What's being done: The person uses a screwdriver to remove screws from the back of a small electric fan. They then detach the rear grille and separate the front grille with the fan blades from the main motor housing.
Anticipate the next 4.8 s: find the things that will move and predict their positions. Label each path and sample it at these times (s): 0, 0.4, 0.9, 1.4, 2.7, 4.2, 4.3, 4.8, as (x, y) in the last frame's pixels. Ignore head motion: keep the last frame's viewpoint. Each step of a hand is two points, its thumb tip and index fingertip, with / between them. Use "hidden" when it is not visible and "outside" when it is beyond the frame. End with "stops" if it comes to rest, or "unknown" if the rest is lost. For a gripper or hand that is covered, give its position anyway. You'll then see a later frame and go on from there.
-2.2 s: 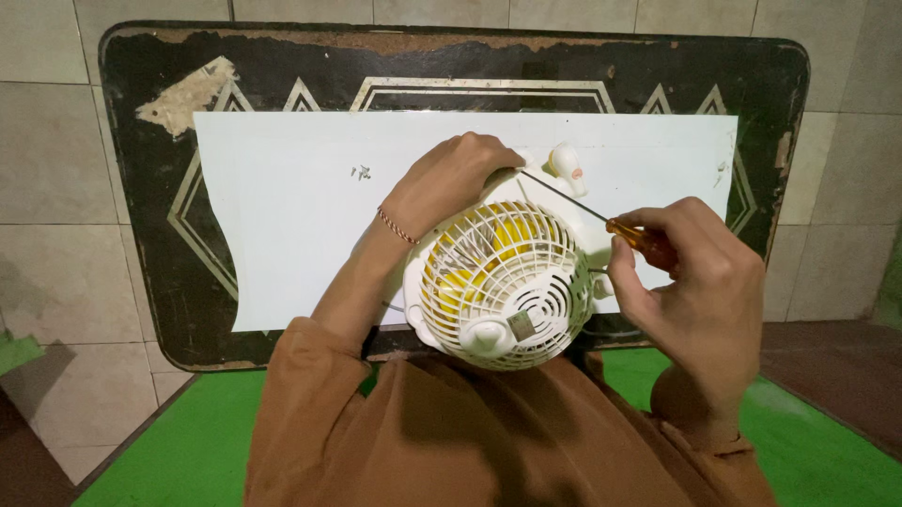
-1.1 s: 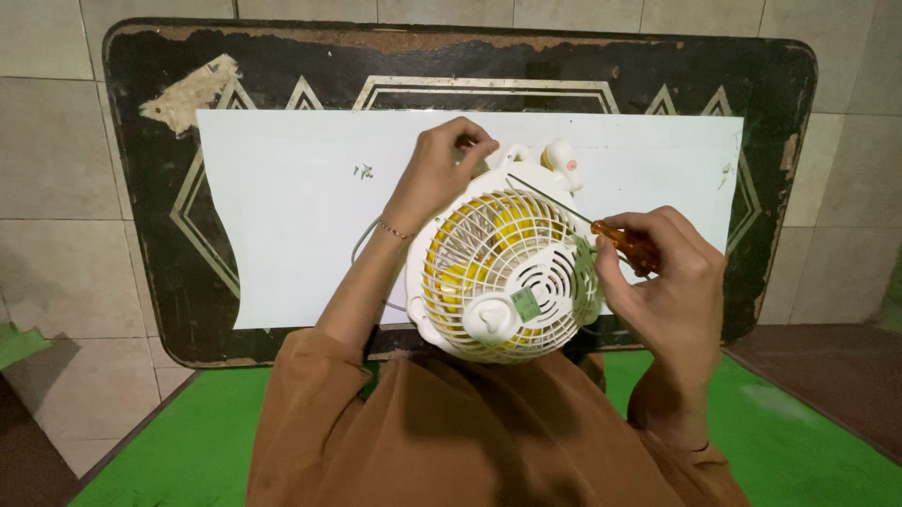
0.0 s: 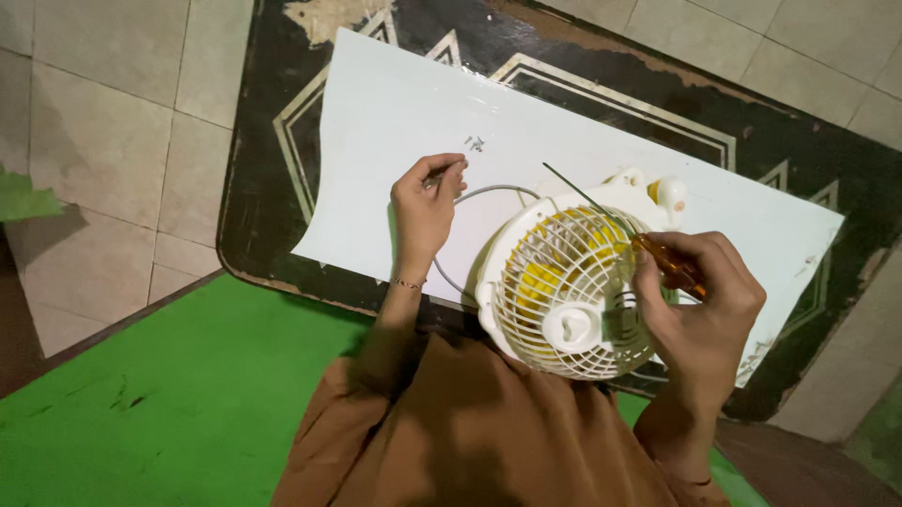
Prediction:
screwdriver with amber handle: (643, 242) (634, 241) (636, 242) (647, 244) (767, 308) (716, 276) (727, 280) (726, 281)
white fan housing with yellow blades: (575, 286) (575, 286) (575, 286) (575, 286) (630, 267) stops
left hand: (459, 168)/(461, 160) (458, 163)/(455, 156) (466, 157)/(459, 150) (469, 177)/(464, 171) (634, 180)/(641, 164) (656, 194)/(672, 177) stops
right hand: (644, 253)/(657, 236) (634, 250)/(645, 239) (636, 252)/(648, 239) (649, 254)/(660, 242) (765, 317)/(785, 305) (710, 284)/(719, 319) (716, 279)/(726, 310) (714, 282)/(750, 322)

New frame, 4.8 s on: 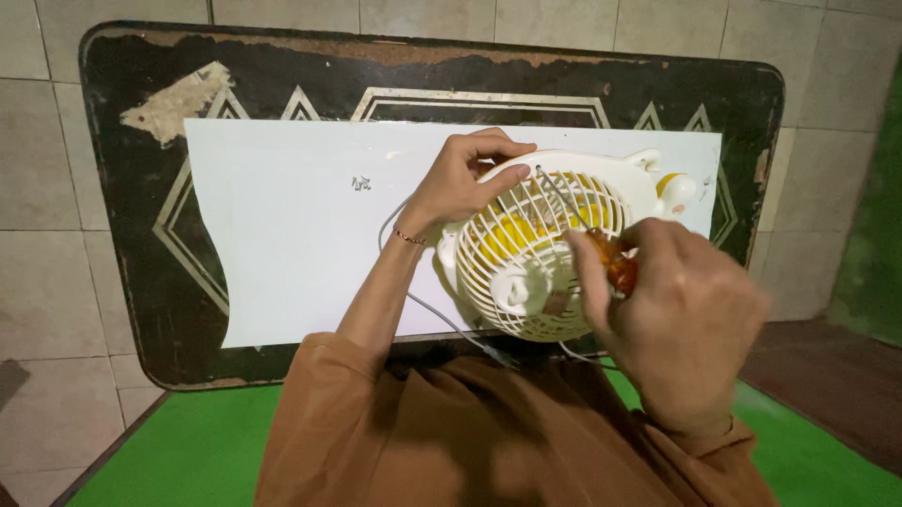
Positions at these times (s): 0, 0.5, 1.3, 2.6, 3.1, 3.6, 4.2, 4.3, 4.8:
right hand: (582, 241)/(626, 265) (603, 257)/(620, 260) (592, 255)/(608, 251) (586, 252)/(604, 247) (595, 218)/(611, 239) (588, 235)/(637, 231) (582, 232)/(624, 235) (595, 228)/(632, 254) (573, 236)/(608, 227)

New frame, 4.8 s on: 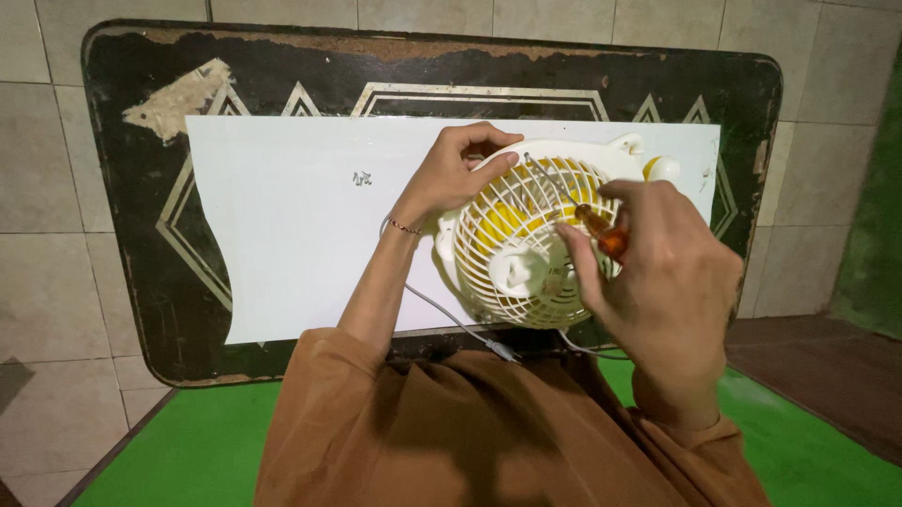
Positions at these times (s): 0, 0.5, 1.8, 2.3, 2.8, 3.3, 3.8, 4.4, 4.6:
screwdriver with amber handle: (584, 214) (585, 212) (582, 220) (588, 218) (593, 211) (587, 212) (620, 219) (619, 132) (581, 95)
left hand: (513, 158)/(517, 151) (513, 156)/(518, 149) (511, 157)/(516, 152) (513, 157)/(517, 153) (512, 156)/(516, 152) (514, 156)/(517, 150) (511, 157)/(515, 153) (509, 159)/(517, 154) (491, 135)/(519, 147)
right hand: (571, 222)/(606, 212) (584, 220)/(604, 221) (578, 239)/(593, 220) (586, 230)/(595, 222) (592, 216)/(603, 208) (588, 216)/(599, 213) (630, 231)/(634, 213) (624, 155)/(627, 162) (568, 149)/(584, 134)

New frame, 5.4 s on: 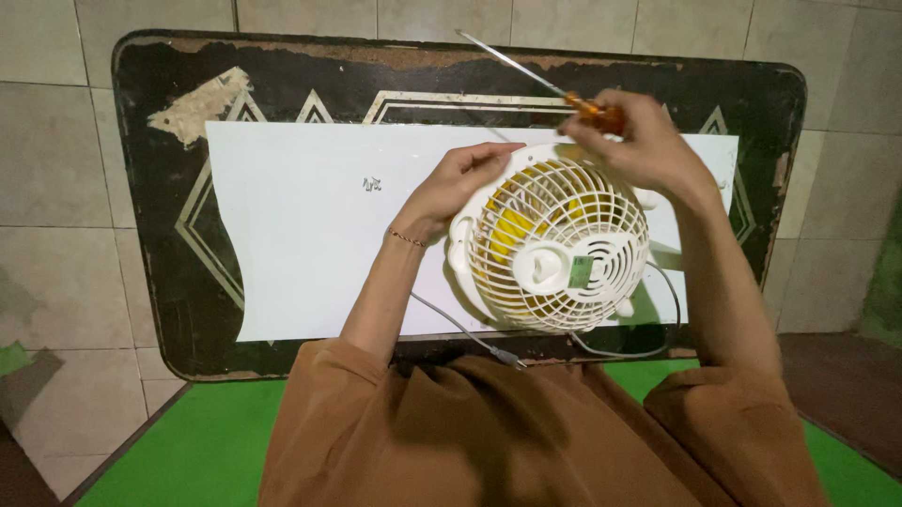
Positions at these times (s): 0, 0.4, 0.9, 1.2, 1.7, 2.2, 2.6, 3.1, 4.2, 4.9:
screwdriver with amber handle: (572, 100) (705, 141) (805, 176) (869, 280) (857, 357) (625, 384) (754, 344) (812, 253) (696, 232) (686, 232)
white fan housing with yellow blades: (552, 239) (547, 238) (589, 243) (618, 248) (650, 237) (590, 213) (623, 218) (617, 221) (551, 228) (552, 226)
yellow front fan grille: hidden hidden hidden (653, 147) (687, 153) (659, 187) (674, 171) hidden hidden hidden
small metal screw: hidden hidden hidden hidden hidden (533, 151) (507, 165) (437, 201) hidden hidden
left hand: (508, 162)/(525, 153) (507, 166)/(522, 150) (528, 156)/(541, 146) (495, 110)/(533, 96) (521, 118)/(565, 105) (523, 108)/(561, 93) (500, 125)/(535, 107) (424, 159)/(459, 138) (350, 189)/(344, 164) (358, 204)/(350, 197)
right hand: (574, 137)/(583, 136) (681, 154)/(670, 170) (728, 178)/(733, 191) (801, 253)/(861, 260) (769, 268)/(832, 286) (638, 282)/(673, 321) (731, 284)/(772, 301) (782, 237)/(794, 218) (666, 212)/(652, 229) (660, 217)/(643, 231)

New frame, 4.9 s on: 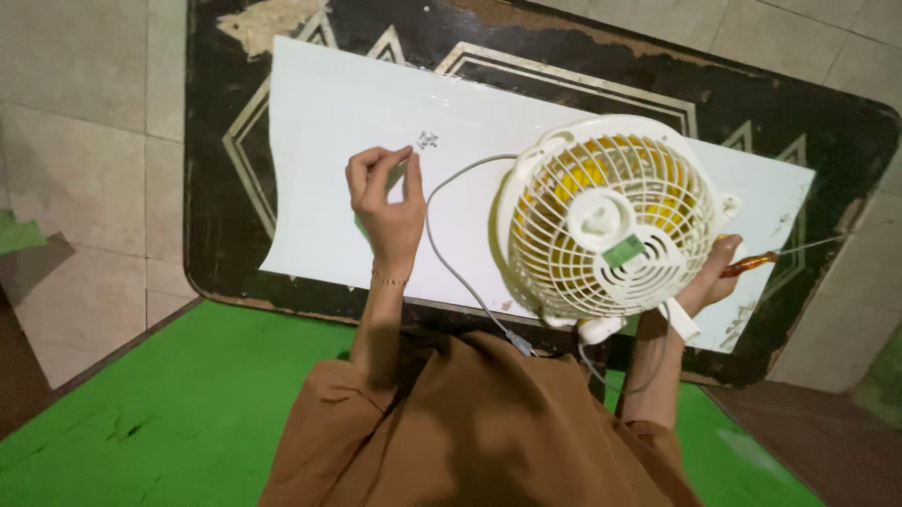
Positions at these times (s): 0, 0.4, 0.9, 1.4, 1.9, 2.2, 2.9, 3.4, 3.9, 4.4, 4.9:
screwdriver with amber handle: (761, 259) (753, 264) (715, 271) (698, 276) (747, 222) stops
white fan housing with yellow blades: (610, 221) (607, 211) (581, 187) (590, 194) (594, 188) (587, 179) (622, 175) (619, 168) (613, 163) (611, 170) (605, 169)
left hand: (415, 157)/(409, 148) (509, 194)/(508, 179) (497, 134)/(501, 124) (525, 113)/(534, 107) (535, 105)/(543, 106) (535, 88)/(542, 93) (601, 244)/(587, 135) (553, 275)/(558, 119) (555, 268)/(558, 122) (552, 270)/(560, 133) (541, 257)/(518, 107)
right hand: (738, 238)/(711, 248) (735, 246)/(719, 243) (702, 284)/(704, 287) (681, 287)/(697, 290) (683, 268)/(749, 245) (680, 260)/(741, 230) (617, 230)/(726, 177) (603, 290)/(721, 150) (602, 273)/(699, 163) (600, 275)/(695, 171) (699, 149)/(698, 127)

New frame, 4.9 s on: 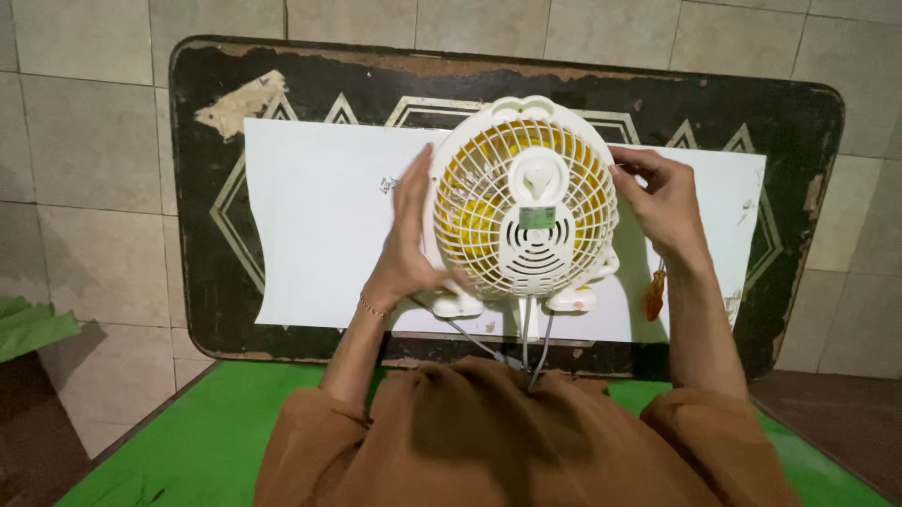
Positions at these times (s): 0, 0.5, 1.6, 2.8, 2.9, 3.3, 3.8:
white fan housing with yellow blades: (523, 204) (519, 211) (521, 230) (598, 254) (605, 258) (703, 288) (695, 326)
yellow front fan grille: hidden hidden (467, 149) (481, 227) stops
left hand: (475, 293)/(426, 165) (424, 207)/(419, 184) (421, 225)/(418, 219) (425, 235)/(403, 205) (420, 231)/(389, 202) (561, 271)/(547, 229) (570, 290)/(561, 284)
right hand: (611, 171)/(607, 152) (603, 176)/(600, 159) (616, 172)/(607, 171) (632, 206)/(612, 185) (640, 215)/(619, 194) (651, 238)/(631, 215) (647, 235)/(622, 208)

